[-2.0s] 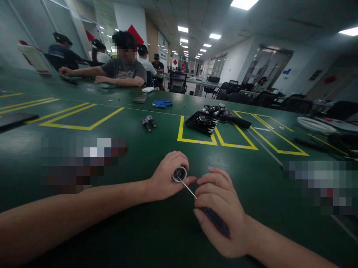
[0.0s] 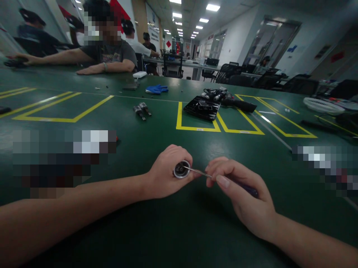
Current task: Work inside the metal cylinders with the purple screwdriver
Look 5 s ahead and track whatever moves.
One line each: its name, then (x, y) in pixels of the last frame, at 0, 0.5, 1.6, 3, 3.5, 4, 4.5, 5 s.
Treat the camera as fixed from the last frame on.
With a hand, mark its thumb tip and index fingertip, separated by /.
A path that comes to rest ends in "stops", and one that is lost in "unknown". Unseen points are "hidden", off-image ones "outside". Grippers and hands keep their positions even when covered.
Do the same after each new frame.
purple-handled screwdriver: (220, 180) (220, 186) (219, 192) (223, 183) (221, 185) (221, 186) (220, 183) (222, 182)
right hand: (220, 178)/(216, 186) (219, 187)/(214, 194) (219, 197)/(210, 200) (224, 182)/(218, 191) (221, 187)/(215, 196) (222, 189)/(214, 196) (219, 184)/(215, 193) (221, 181)/(218, 190)

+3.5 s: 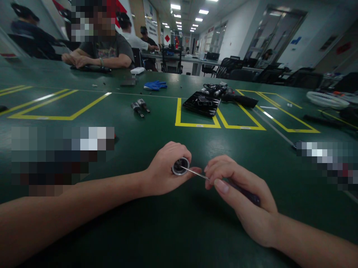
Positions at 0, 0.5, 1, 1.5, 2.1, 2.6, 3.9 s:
purple-handled screwdriver: (219, 183) (219, 184) (219, 181) (221, 179) (220, 183) (219, 181) (220, 173)
right hand: (220, 185)/(213, 194) (220, 187)/(212, 195) (218, 182)/(213, 191) (220, 178)/(216, 188) (219, 183)/(213, 192) (218, 180)/(213, 190) (221, 169)/(218, 176)

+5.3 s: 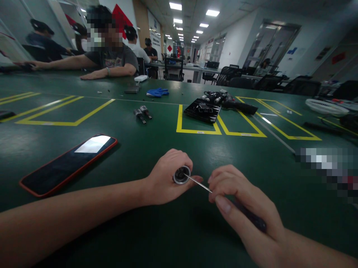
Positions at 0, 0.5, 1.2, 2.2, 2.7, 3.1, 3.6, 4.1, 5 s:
metal cylinder: (182, 175) (182, 174) (182, 174) (178, 170) (180, 174) (180, 175) (182, 178) (183, 179) (175, 169)
purple-handled screwdriver: (223, 199) (219, 181) (223, 186) (217, 188) (224, 201) (219, 192) (219, 183) (218, 178) (217, 174)
left hand: (199, 181)/(189, 177) (200, 181)/(188, 175) (199, 179)/(188, 176) (196, 174)/(186, 172) (196, 175)/(188, 175) (197, 176)/(188, 177) (197, 181)/(190, 180) (199, 182)/(191, 180) (199, 176)/(186, 172)
right hand: (223, 200)/(212, 208) (221, 176)/(218, 184) (223, 181)/(222, 191) (220, 188)/(215, 198) (224, 199)/(219, 214) (217, 188)/(215, 201) (221, 175)/(221, 187) (219, 169)/(220, 179) (200, 176)/(205, 178)

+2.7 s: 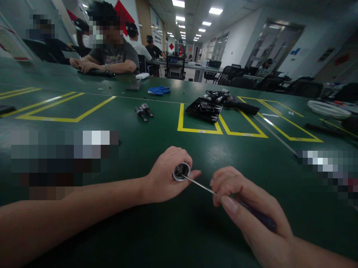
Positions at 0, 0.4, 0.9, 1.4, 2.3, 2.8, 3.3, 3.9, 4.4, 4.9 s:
metal cylinder: (181, 172) (181, 173) (184, 177) (185, 178) (177, 166) (179, 201) (172, 197) (181, 210) hidden (197, 189)
purple-handled screwdriver: (227, 199) (221, 191) (222, 181) (220, 177) (222, 172) hidden hidden hidden hidden hidden
left hand: (198, 173)/(189, 173) (199, 175)/(189, 175) (199, 179)/(191, 178) (200, 181)/(192, 179) (202, 175)/(188, 170) (211, 222)/(199, 215) (200, 208)/(188, 201) unknown
right hand: (227, 197)/(222, 213) (220, 187)/(217, 199) (223, 174)/(224, 186) (222, 168)/(223, 178) (204, 174)/(209, 176) unknown

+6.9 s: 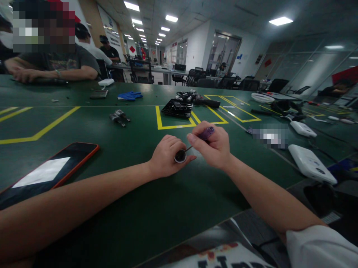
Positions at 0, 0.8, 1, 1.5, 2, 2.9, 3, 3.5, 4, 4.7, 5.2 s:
right hand: (190, 137)/(196, 144) (191, 138)/(197, 145) (195, 138)/(200, 144) (191, 146)/(196, 151) (192, 141)/(197, 147) (191, 143)/(196, 149) (191, 139)/(196, 147) (192, 141)/(196, 147) (193, 133)/(198, 141) (193, 133)/(197, 141) (192, 136)/(197, 145)

